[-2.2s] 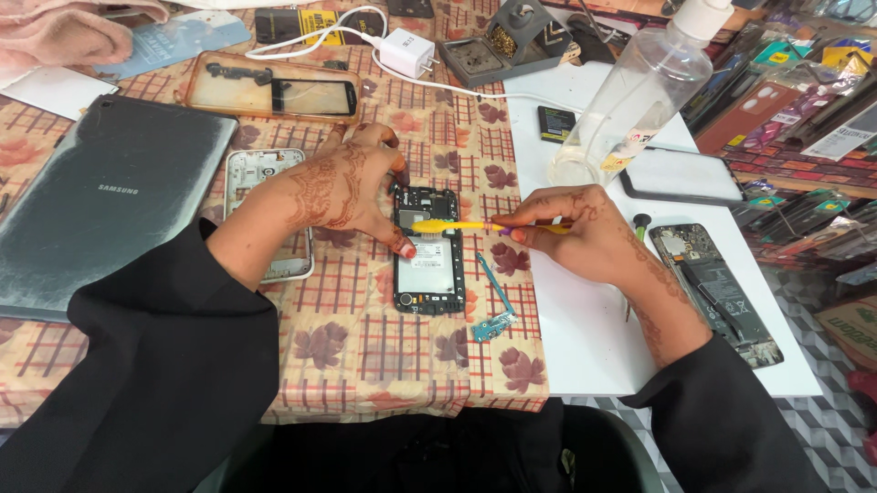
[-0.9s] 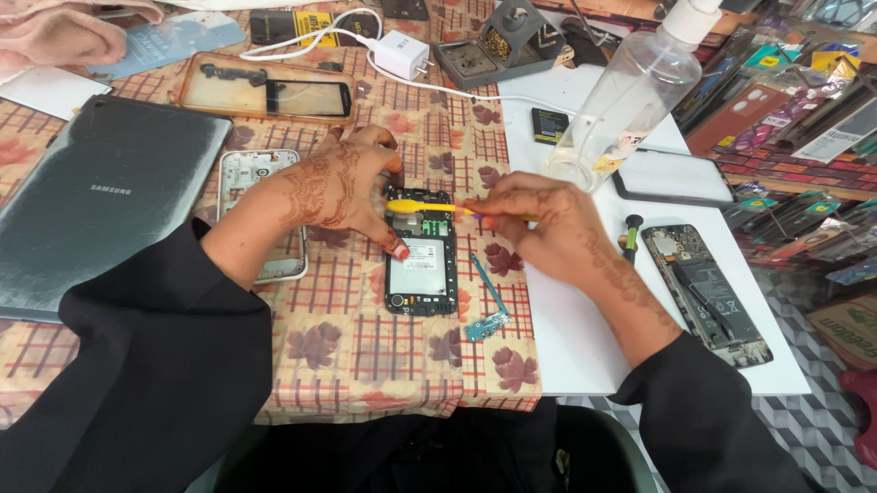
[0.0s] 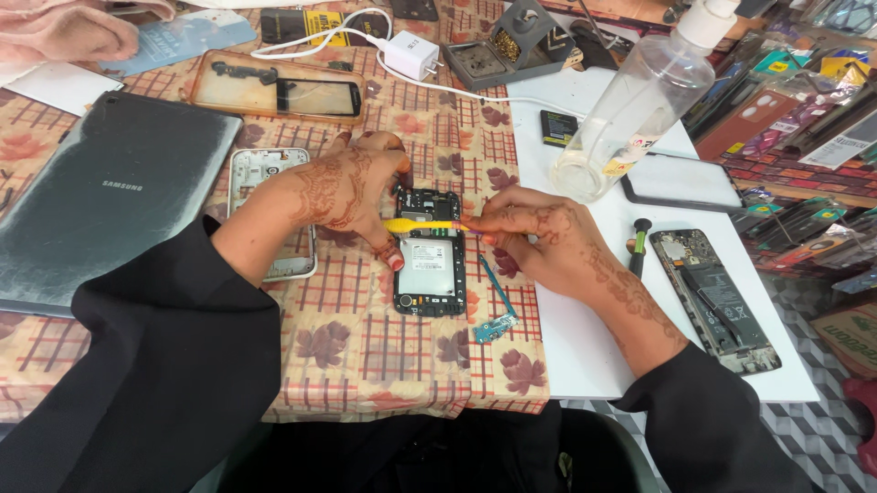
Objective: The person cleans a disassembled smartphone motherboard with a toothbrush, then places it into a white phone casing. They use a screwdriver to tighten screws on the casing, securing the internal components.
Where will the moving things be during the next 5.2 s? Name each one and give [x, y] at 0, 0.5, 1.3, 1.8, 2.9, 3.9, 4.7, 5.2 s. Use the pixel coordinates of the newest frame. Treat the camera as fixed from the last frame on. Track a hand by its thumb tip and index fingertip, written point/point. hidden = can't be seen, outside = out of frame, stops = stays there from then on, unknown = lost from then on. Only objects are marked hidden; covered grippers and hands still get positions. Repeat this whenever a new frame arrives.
yellow and purple toothbrush: [462, 226] [484, 228] [480, 193] [492, 197] [514, 196] [530, 223] [524, 199] [522, 220]
left hand: [387, 267]/[393, 184] [388, 268]/[396, 182] [395, 269]/[405, 171] [411, 259]/[409, 175] [422, 247]/[398, 189] [419, 242]/[394, 174] [421, 242]/[396, 176] [407, 257]/[400, 188]
right hand: [498, 242]/[471, 222] [506, 239]/[488, 223] [502, 213]/[484, 189] [516, 211]/[496, 194] [530, 210]/[515, 191] [549, 233]/[540, 218] [547, 215]/[535, 195] [538, 230]/[530, 215]

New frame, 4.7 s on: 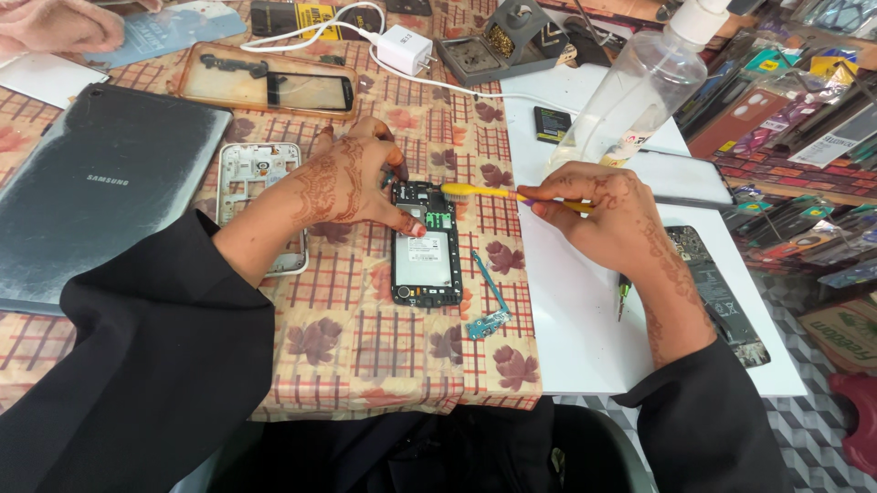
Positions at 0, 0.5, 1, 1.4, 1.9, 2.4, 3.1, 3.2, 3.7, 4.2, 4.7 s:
yellow and purple toothbrush: [518, 196] [517, 217] [514, 206] [503, 195] [500, 206] [461, 200] [521, 161] [518, 166] [505, 176] stops
blue phone motherboard: [384, 170] [384, 170] [384, 170] [384, 170] [384, 170] [384, 170] [384, 170] [384, 170] [363, 157] [358, 149] [408, 181]
left hand: [415, 238]/[389, 172] [400, 253]/[393, 184] [399, 253]/[389, 178] [402, 251]/[392, 180] [401, 251]/[393, 182] [402, 252]/[392, 175] [364, 132]/[366, 115] [363, 137]/[364, 118] [360, 160]/[373, 131] [368, 156]/[379, 126] [412, 184]/[417, 168]
right hand: [540, 211]/[529, 192] [532, 226]/[524, 212] [531, 217]/[520, 201] [523, 214]/[507, 191] [520, 221]/[504, 204] [497, 226]/[467, 198] [540, 189]/[523, 155] [534, 189]/[518, 165] [529, 204]/[514, 187] stops

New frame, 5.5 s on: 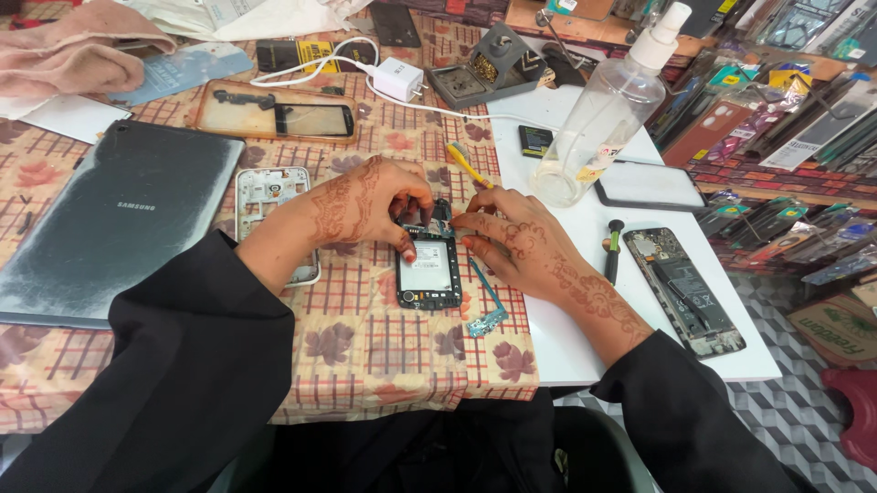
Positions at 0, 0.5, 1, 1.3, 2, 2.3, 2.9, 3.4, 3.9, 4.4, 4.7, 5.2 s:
yellow and purple toothbrush: [485, 182] [485, 182] [485, 182] [485, 182] [485, 182] [485, 182] [501, 193] [500, 221] [516, 222] [512, 248] [513, 230] [508, 257]
blue phone motherboard: [430, 223] [425, 220] [427, 219] [428, 220] [428, 220] [430, 217] [430, 217] [430, 217] [423, 211] stops
blue L-shaped flex cable board: [499, 307] [499, 307] [499, 307] [499, 307] [499, 308] [465, 291] [447, 182] hidden hidden hidden hidden hidden
left hand: [410, 265]/[423, 222] [406, 219]/[406, 190] [413, 233]/[405, 201] [413, 235]/[401, 208] [415, 234]/[399, 206] [440, 241]/[439, 234] [428, 185]/[439, 172] [401, 166]/[418, 145] [432, 241]/[418, 195] [425, 232]/[409, 182] stops
right hand: [467, 249]/[455, 227] [467, 254]/[456, 235] [469, 253]/[455, 236] [495, 256]/[478, 244] [485, 271]/[484, 259] [490, 244]/[499, 237] [521, 215]/[518, 191] [502, 218]/[516, 219] [527, 204]/[536, 215] [519, 226]/[540, 244] [523, 207]/[547, 235] [511, 234]/[533, 247]

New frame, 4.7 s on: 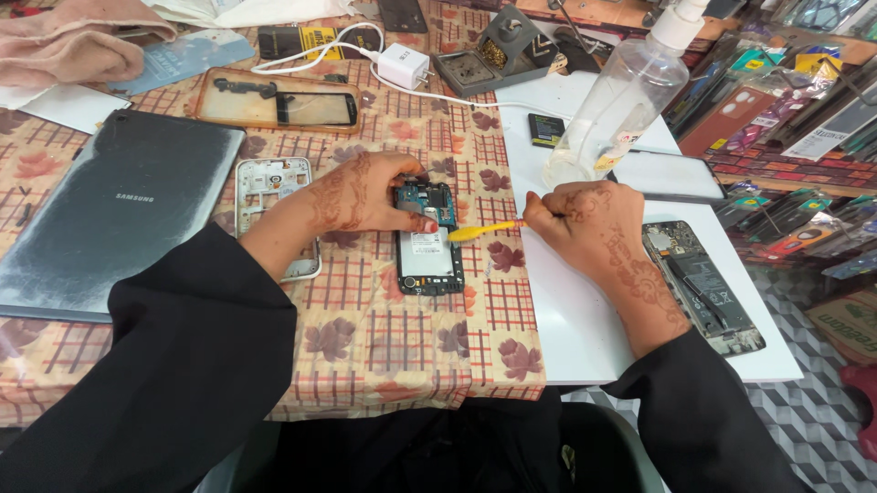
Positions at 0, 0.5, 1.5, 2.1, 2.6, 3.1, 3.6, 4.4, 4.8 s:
yellow and purple toothbrush: [521, 223] [517, 252] [522, 244] [509, 208] [505, 243] [480, 225] [525, 223] [504, 220] [514, 224]
left hand: [427, 235]/[419, 182] [430, 231]/[416, 179] [430, 237]/[417, 181] [423, 217]/[420, 183] [417, 235]/[418, 181] [422, 207]/[413, 181] [421, 227]/[418, 180] stops
right hand: [532, 199]/[556, 228] [519, 227]/[541, 240] [522, 216]/[555, 228] [507, 224]/[502, 201] [521, 257]/[502, 230] [493, 238]/[479, 213] [537, 232]/[527, 205] [513, 234]/[504, 208] [523, 233]/[516, 216]

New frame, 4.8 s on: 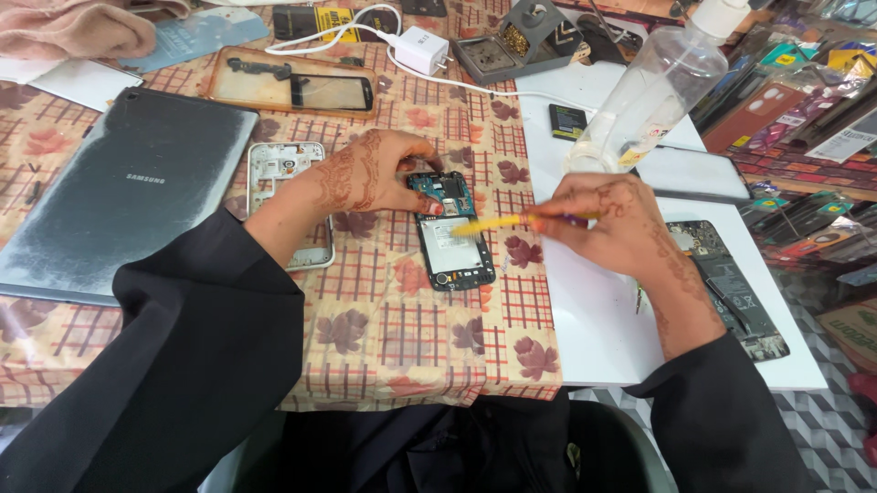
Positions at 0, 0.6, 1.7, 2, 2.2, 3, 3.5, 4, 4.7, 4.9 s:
yellow and purple toothbrush: [528, 218] [520, 179] [512, 178] stops
blue L-shaped flex cable board: hidden [460, 133] [493, 249] [496, 264] [496, 264] [484, 269] stops
left hand: [433, 217]/[436, 171] [452, 145]/[466, 169] [463, 251]/[493, 226] [463, 230]/[473, 211] [460, 238]/[481, 176] [451, 276]/[474, 190] stops
right hand: [537, 228]/[530, 209] [548, 192]/[541, 150] [514, 220]/[507, 193] [511, 232]/[496, 205] [500, 237]/[487, 206] [491, 248]/[478, 213] [491, 249]/[478, 216] [503, 229]/[487, 217] [497, 232]/[483, 214] [495, 230]/[480, 215]

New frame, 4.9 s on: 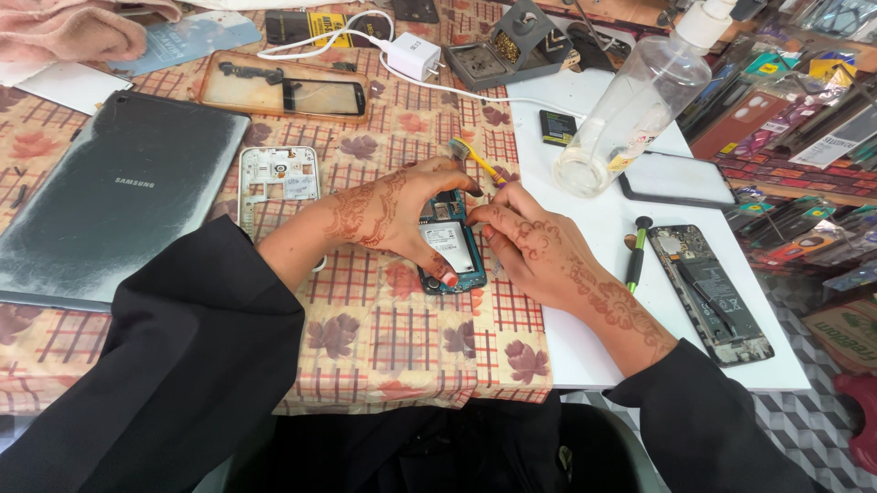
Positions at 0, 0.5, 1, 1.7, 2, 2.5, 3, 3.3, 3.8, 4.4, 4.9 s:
blue L-shaped flex cable board: [477, 274] [472, 279] [477, 274] [465, 288] stops
white phone casing frame: [279, 208] [279, 208] [279, 208] [279, 208] [279, 208] [289, 201] [342, 254] [273, 266] [436, 244] [482, 184] [461, 200]
left hand: [445, 284]/[472, 197] [443, 286]/[469, 195] [437, 285]/[464, 201] [351, 144]/[346, 101] [308, 157]/[302, 119] [294, 131]/[320, 117] [394, 168]/[409, 161] [384, 175]/[422, 149] [411, 142]/[388, 183] [412, 143]/[449, 122] [414, 152]/[427, 120]
right hand: [488, 234]/[473, 220] [513, 274]/[478, 272] [536, 202]/[527, 176] [515, 213]/[511, 190] [466, 297]/[452, 211] [466, 307]/[461, 188] [474, 278]/[469, 176] [472, 273]/[468, 180] [485, 263]/[474, 181] [507, 242]/[514, 175] [496, 254]/[520, 136]

